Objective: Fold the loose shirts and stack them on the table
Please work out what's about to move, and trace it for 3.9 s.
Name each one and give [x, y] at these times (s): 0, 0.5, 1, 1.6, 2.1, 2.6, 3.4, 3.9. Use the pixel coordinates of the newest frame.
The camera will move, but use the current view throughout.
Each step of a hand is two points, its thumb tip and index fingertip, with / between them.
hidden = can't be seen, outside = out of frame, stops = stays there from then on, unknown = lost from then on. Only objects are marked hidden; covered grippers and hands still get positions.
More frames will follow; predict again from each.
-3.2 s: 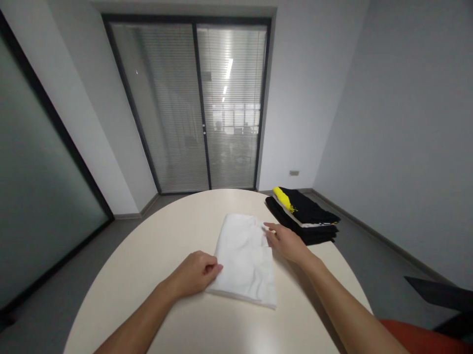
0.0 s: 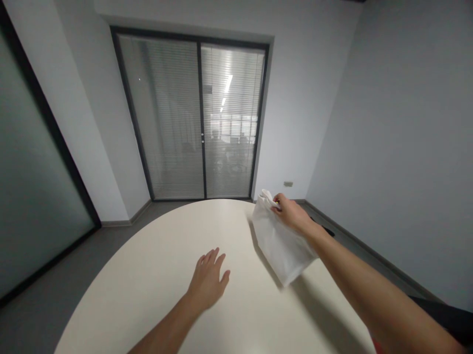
white shirt: [281, 241] [300, 212] [301, 218] [303, 225] [304, 224] [304, 224] [304, 224] [298, 224]
right hand: [272, 208]/[274, 203] [293, 186]/[296, 181] unknown

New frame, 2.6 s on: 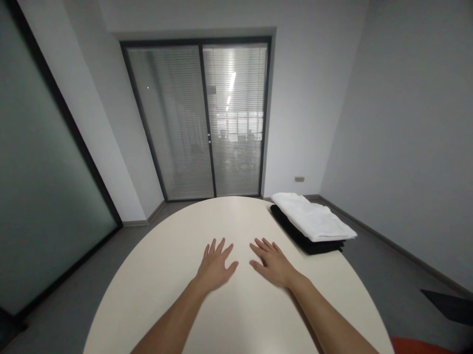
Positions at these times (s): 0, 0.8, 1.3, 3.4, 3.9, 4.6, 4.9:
white shirt: [312, 217] [312, 217] [307, 218] [264, 190] [203, 133] [226, 290] [215, 285]
right hand: [251, 263]/[251, 245] [254, 255]/[251, 245] [314, 210]/[320, 213] outside outside [279, 241]/[274, 233] [268, 351]/[248, 336]

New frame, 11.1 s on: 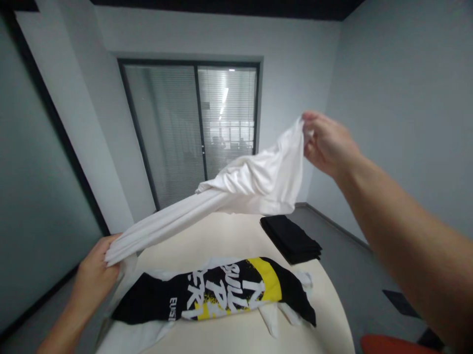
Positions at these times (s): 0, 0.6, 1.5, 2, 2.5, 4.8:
white shirt: [233, 189] [216, 285] [214, 284] [214, 284] [214, 284] hidden
plain black garment: [290, 237] [284, 234] [293, 184] [267, 190] [228, 199] [209, 304]
black shirt with pink lettering: [294, 259] [294, 259] [294, 259] [294, 259] [294, 259] [285, 214]
left hand: [119, 260]/[128, 240] [165, 306]/[168, 276] [190, 302]/[192, 277] unknown

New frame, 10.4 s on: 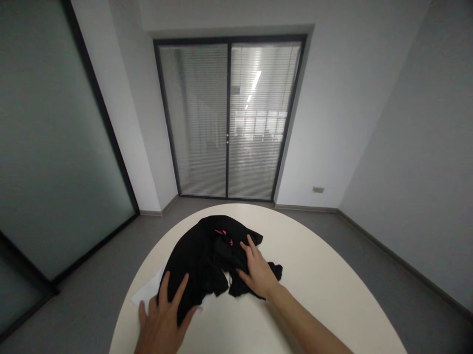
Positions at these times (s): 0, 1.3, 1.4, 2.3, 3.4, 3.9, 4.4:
plain black garment: [207, 280] [194, 250] [194, 250] [190, 257] stops
black shirt with pink lettering: [203, 251] [188, 229] [188, 229] [186, 233] stops
left hand: [187, 302]/[186, 275] [169, 272]/[165, 252] [169, 272]/[164, 252] [257, 276]/[255, 256] [251, 281]/[248, 259] [252, 282]/[249, 259] [227, 250]/[225, 236]
right hand: [242, 270]/[241, 243] [223, 225]/[228, 210] [224, 225]/[230, 211] [272, 275]/[275, 258] stops

